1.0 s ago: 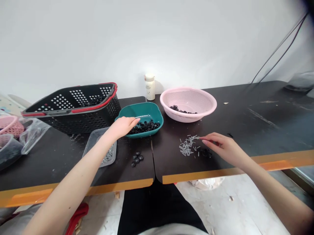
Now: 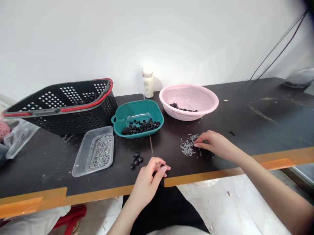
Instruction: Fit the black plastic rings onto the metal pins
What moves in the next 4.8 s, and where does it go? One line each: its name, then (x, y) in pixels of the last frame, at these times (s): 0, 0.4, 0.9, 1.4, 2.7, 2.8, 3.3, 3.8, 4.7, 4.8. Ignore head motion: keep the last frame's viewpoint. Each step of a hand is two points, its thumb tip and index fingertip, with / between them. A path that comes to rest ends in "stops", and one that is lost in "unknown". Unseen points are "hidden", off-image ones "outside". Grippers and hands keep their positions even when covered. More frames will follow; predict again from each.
black plastic ring: (162, 166) (152, 162) (148, 166) (155, 171) (160, 178) (159, 177) (159, 169) (158, 163) stops
small metal pin: hidden (161, 156) (152, 158) (156, 169) (160, 176) (160, 175) (160, 169) (161, 163) stops
left hand: (164, 166)/(165, 166) (152, 162)/(152, 159) (153, 166)/(151, 165) (163, 171)/(157, 175) (168, 176)/(162, 184) (168, 177)/(162, 182) (160, 169)/(161, 170) (158, 166)/(160, 160) (160, 167)/(162, 164) (160, 167)/(162, 164)
right hand: (195, 143)/(197, 146) (163, 157)/(162, 152) (154, 159)/(160, 158) (161, 168)/(170, 173) (167, 175)/(173, 181) (166, 174)/(172, 180) (168, 166)/(171, 177) (207, 148)/(208, 145) (199, 147)/(200, 147) (200, 147)/(201, 148)

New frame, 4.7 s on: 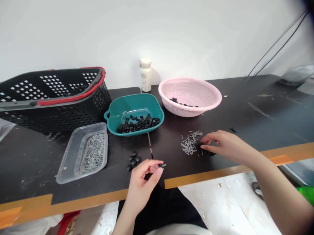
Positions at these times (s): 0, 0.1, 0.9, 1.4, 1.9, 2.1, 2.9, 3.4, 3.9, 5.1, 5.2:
black plastic ring: (160, 166) (160, 166) (157, 162) (156, 163) (155, 167) (155, 168) (154, 172) (153, 179) (156, 182) (157, 185) (158, 184)
black plastic housing: hidden hidden (163, 157) (162, 159) (162, 162) (161, 163) (159, 168) (159, 176) (162, 178) stops
left hand: (160, 169)/(163, 164) (160, 169)/(163, 164) (158, 167)/(159, 156) (157, 169)/(158, 158) (155, 175)/(156, 163) (156, 175)/(157, 162) (160, 174)/(154, 173) (160, 180)/(157, 169) (160, 182)/(160, 177) (166, 191)/(159, 179) (163, 188)/(159, 180)
right hand: (201, 144)/(202, 144) (202, 145)/(202, 146) (162, 158)/(161, 155) (161, 161)/(161, 157) (163, 166)/(161, 159) (162, 168)/(161, 160) (160, 174)/(157, 167) (157, 178)/(153, 179) (161, 182)/(158, 178) (159, 183)/(161, 196) (159, 185)/(165, 201)

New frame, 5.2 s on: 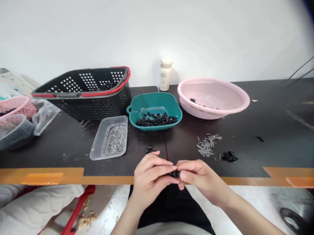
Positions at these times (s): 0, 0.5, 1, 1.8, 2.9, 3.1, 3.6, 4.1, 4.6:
black plastic ring: (174, 174) (176, 178) (174, 178) (183, 190) hidden hidden hidden hidden hidden
black plastic housing: (177, 174) (178, 178) (177, 179) (185, 190) hidden hidden (155, 159) stops
small metal pin: hidden hidden hidden hidden hidden hidden hidden (208, 137) (188, 160)
left hand: (179, 178)/(176, 170) (181, 180)/(179, 172) (181, 183)/(178, 174) (198, 205)/(190, 183) (155, 161)/(155, 157) (159, 161)/(159, 157) (157, 118)/(159, 118) (158, 112)/(155, 115) (189, 169)/(183, 164)
right hand: (176, 174)/(180, 190) (179, 179)/(173, 184) (180, 180)/(177, 184) (188, 195)/(182, 196) (207, 146)/(206, 148) (200, 144)/(200, 148) (206, 142)/(206, 145) (211, 138)/(206, 137) (192, 164)/(203, 164)

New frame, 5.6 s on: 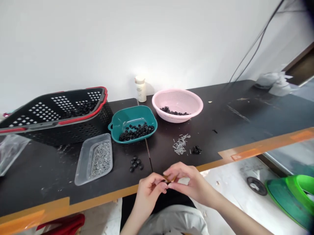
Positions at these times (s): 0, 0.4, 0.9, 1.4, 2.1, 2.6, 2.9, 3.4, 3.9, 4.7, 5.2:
black plastic ring: (164, 181) (163, 167) (164, 167) (147, 178) (153, 177) (154, 182) (153, 188) (157, 188) (159, 189) (153, 189) (151, 192)
black plastic housing: hidden hidden (190, 144) (164, 161) (158, 173) (156, 181) (156, 186) (160, 187) (161, 187) (155, 189) (153, 191)
left hand: (165, 180)/(166, 184) (164, 169)/(163, 165) (164, 166)/(164, 165) (146, 177)/(150, 173) (155, 179)/(156, 171) (154, 185)/(154, 172) (154, 191)/(150, 181) (158, 194)/(154, 192) (160, 195)/(157, 183) (159, 193)/(156, 179) (156, 194)/(151, 184)
right hand: (169, 181)/(167, 173) (200, 146)/(197, 145) (191, 141)/(186, 141) (167, 160)/(162, 158) (160, 175)/(156, 168) (158, 185)/(159, 176) (160, 193)/(156, 181) (162, 196)/(160, 181) (162, 201)/(159, 184) (158, 191)/(156, 192) (154, 193)/(160, 191)

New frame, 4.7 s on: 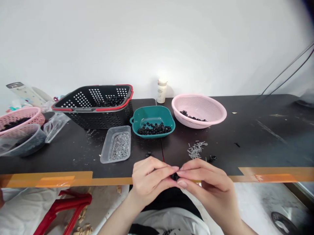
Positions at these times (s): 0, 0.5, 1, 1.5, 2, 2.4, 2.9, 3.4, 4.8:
black plastic ring: (174, 176) (173, 177) (169, 177) (169, 179) (171, 176) (171, 178) (170, 176) (171, 169) (170, 174)
black plastic housing: (176, 176) (175, 177) (173, 178) (172, 179) (174, 175) (174, 178) (172, 175) (173, 168) (172, 174)
left hand: (180, 180)/(177, 168) (178, 181)/(173, 171) (184, 189)/(174, 166) (178, 182)/(175, 171) (175, 176)/(173, 168) (176, 178)/(174, 172) (177, 176)/(173, 173) (175, 170)/(172, 164) (180, 178)/(174, 170)
right hand: (177, 180)/(178, 178) (177, 178)/(182, 178) (177, 179)/(170, 176) (176, 177)/(166, 173) (177, 178)/(174, 173) (173, 180)/(168, 179) (172, 179)/(167, 180) (175, 176)/(174, 168) (175, 175)/(169, 177)

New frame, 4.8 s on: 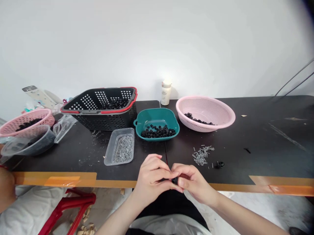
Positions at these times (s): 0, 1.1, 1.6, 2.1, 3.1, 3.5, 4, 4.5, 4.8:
black plastic ring: hidden hidden hidden hidden hidden hidden (163, 155) (157, 163) (159, 164)
small metal pin: hidden hidden hidden hidden hidden hidden (184, 154) (161, 163) (161, 164)
left hand: (185, 186)/(178, 177) (180, 182)/(175, 180) (165, 186)/(163, 187) (169, 187)/(166, 181) (154, 132)/(152, 130) (155, 130)/(155, 131) (164, 157)/(165, 154) (160, 169)/(158, 160) (164, 170)/(159, 162)
right hand: (179, 182)/(173, 184) (174, 183)/(169, 181) (165, 191)/(161, 190) (164, 182)/(164, 185) (195, 150)/(190, 146) (210, 152)/(209, 154) (189, 152)/(183, 150) (166, 162)/(159, 162) (164, 163)/(159, 165)

